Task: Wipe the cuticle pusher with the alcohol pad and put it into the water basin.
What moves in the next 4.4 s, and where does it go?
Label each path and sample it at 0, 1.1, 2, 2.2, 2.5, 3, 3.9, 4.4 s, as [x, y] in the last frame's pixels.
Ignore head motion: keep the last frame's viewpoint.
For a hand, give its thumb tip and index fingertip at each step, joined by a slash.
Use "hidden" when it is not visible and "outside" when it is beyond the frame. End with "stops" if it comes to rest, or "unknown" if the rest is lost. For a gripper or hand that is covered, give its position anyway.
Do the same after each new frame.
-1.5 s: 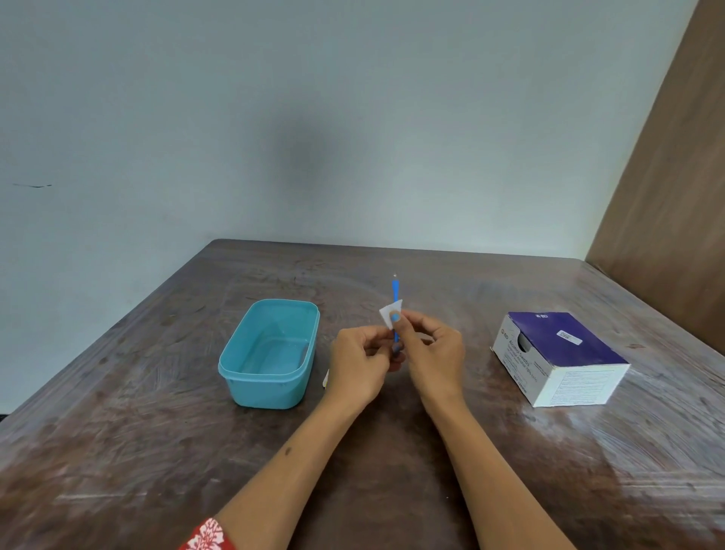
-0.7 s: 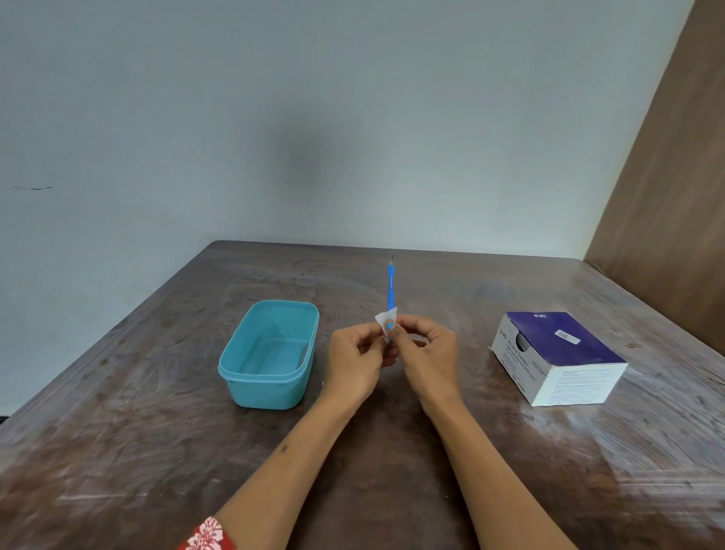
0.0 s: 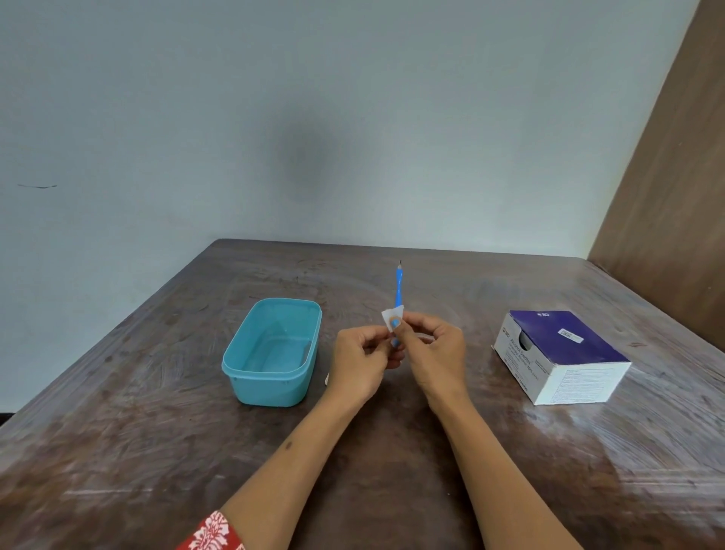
blue cuticle pusher: [398, 304] [398, 347] [402, 338] [396, 340] [401, 336] [404, 313] [392, 307] [399, 311]
white alcohol pad: [392, 315] [396, 372] [401, 361] [396, 368] [401, 363] [404, 329] [391, 345] [401, 331]
left hand: [394, 338]/[403, 329] [391, 349]/[394, 333] [396, 346]/[397, 334] [392, 348]/[391, 334] [394, 345]/[394, 331] [398, 318]/[401, 304] [388, 310]/[388, 300] [395, 318]/[398, 306]
right hand: [392, 319]/[393, 310] [393, 377]/[388, 369] [398, 364]/[403, 356] [391, 370]/[400, 355] [394, 366]/[416, 345] [398, 331]/[421, 315] [386, 345]/[405, 324] [397, 333]/[418, 312]

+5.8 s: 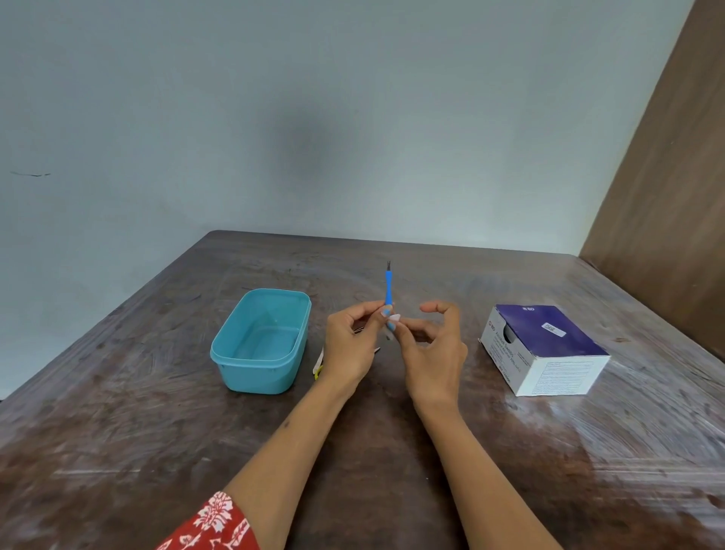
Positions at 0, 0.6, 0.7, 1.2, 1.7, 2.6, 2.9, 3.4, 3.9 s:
blue cuticle pusher: [389, 301] [413, 328] [414, 329] [408, 328] [413, 336] [421, 342] [416, 337] [411, 331] [418, 336]
white alcohol pad: [393, 321] [412, 310] [415, 307] [408, 308] [414, 308] [429, 305] [421, 306] [413, 310] [423, 305]
left hand: [386, 309]/[390, 301] [404, 343]/[413, 326] [406, 345]/[417, 328] [399, 341]/[412, 326] [400, 350]/[418, 339] [414, 360]/[424, 347] [408, 351]/[420, 338] [400, 344]/[416, 330] [408, 352]/[422, 339]
right hand: [392, 320]/[419, 309] [420, 310]/[451, 294] [423, 308]/[449, 294] [410, 306]/[410, 304] [410, 302]/[410, 306] [428, 300]/[429, 303] [420, 303]/[419, 305] [412, 304]/[411, 308] [420, 303]/[421, 302]

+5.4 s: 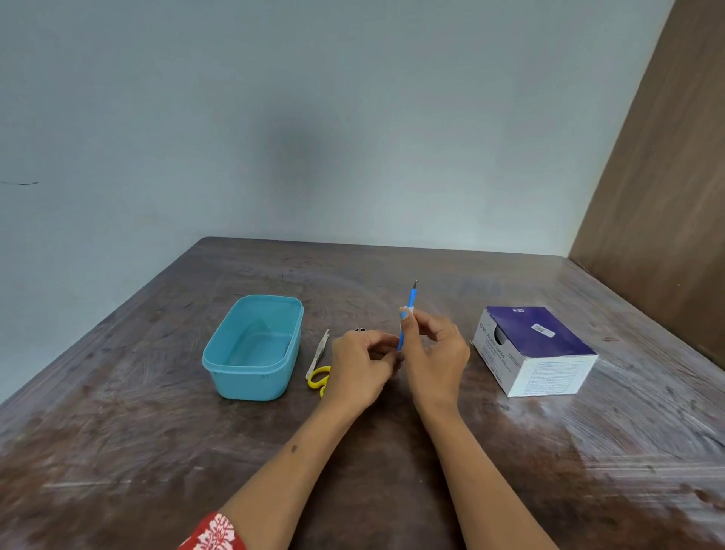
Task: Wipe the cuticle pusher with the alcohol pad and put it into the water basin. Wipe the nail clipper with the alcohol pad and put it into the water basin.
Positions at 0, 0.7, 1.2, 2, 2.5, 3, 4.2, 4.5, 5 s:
blue cuticle pusher: [406, 322] [402, 317] [408, 308] [381, 319] [380, 319] [379, 319] [269, 332] [271, 352] hidden
white alcohol pad: [404, 311] [399, 314] [405, 313] [381, 332] [380, 331] [382, 336] [390, 332] stops
left hand: [396, 354]/[405, 339] [390, 351]/[405, 340] [394, 338]/[396, 318] [373, 309]/[374, 298] [372, 310]/[370, 297] [370, 308]/[370, 295] [260, 322]/[265, 329] [273, 335]/[263, 333] [354, 313]/[346, 310]
right hand: [406, 311]/[403, 310] [397, 313]/[398, 312] [402, 312]/[403, 311] [376, 335]/[377, 332] [376, 334]/[376, 330] [378, 336]/[378, 333] [390, 328]/[390, 330] stops

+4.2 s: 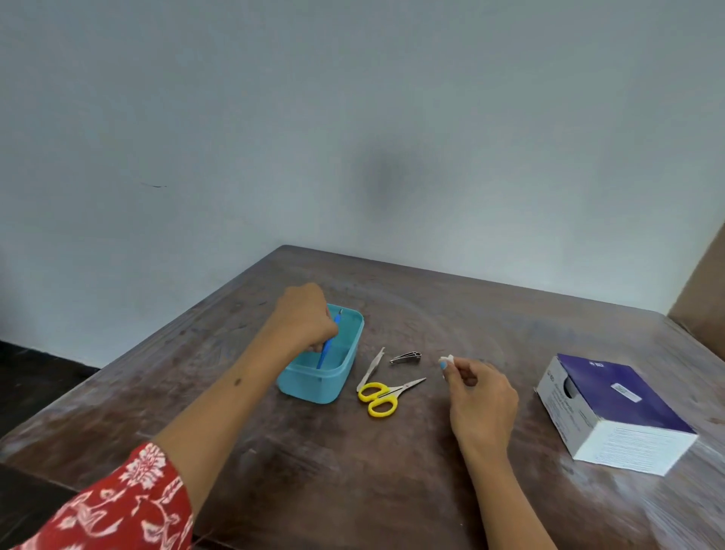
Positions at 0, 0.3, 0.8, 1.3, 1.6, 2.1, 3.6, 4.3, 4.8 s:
blue cuticle pusher: [330, 339] [329, 359] hidden hidden hidden [342, 358] stops
white alcohol pad: [446, 361] [445, 361] [449, 358] [450, 356] [459, 352] [461, 341] [442, 342] [434, 336] [435, 336]
metal nail clipper: [406, 357] [406, 357] [406, 357] [425, 347] [435, 342] [442, 348] [433, 343] stops
left hand: [323, 328]/[326, 336] [333, 342]/[324, 339] [412, 335]/[405, 331] [410, 362]/[412, 350] [428, 343]/[433, 338] [445, 359]/[447, 344] [441, 359]/[438, 347] [434, 361]/[434, 341] [432, 364]/[412, 337]
right hand: [447, 357]/[446, 359] [446, 356]/[445, 359] [448, 354]/[449, 356] [451, 353]/[452, 352] [463, 353]/[462, 345] [455, 339]/[460, 336] [444, 342]/[445, 335] [429, 345]/[443, 335] [428, 345]/[452, 329]

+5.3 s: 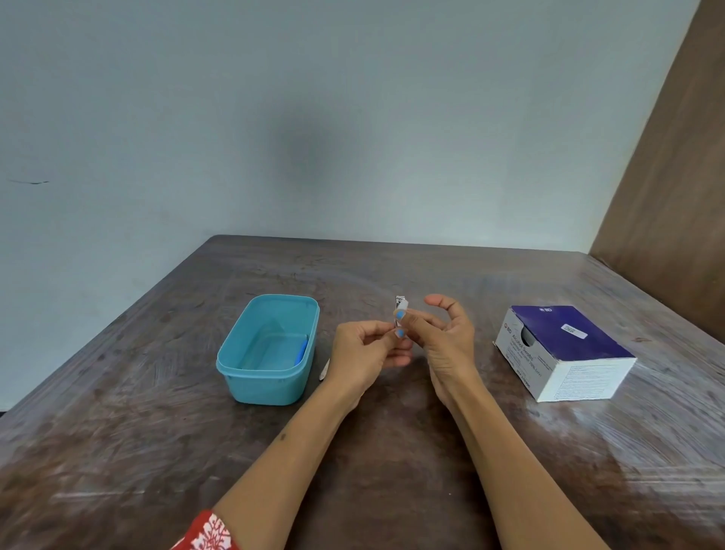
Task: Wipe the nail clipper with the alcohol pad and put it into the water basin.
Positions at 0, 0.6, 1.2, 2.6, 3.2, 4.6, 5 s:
white alcohol pad: [401, 307] [396, 311] [398, 312] [393, 311] [389, 327] [387, 336] [386, 328]
metal nail clipper: [400, 312] [396, 311] [398, 313] [390, 316] [387, 323] stops
left hand: [404, 332]/[408, 328] [398, 331]/[407, 329] [397, 333]/[404, 332] [389, 306]/[381, 282] [382, 312]/[383, 300] stops
right hand: [397, 316]/[423, 298] [393, 320]/[391, 317] [394, 319]/[395, 310] [387, 318]/[387, 317] [383, 334]/[385, 333] [384, 339]/[386, 336] [384, 336]/[385, 329]

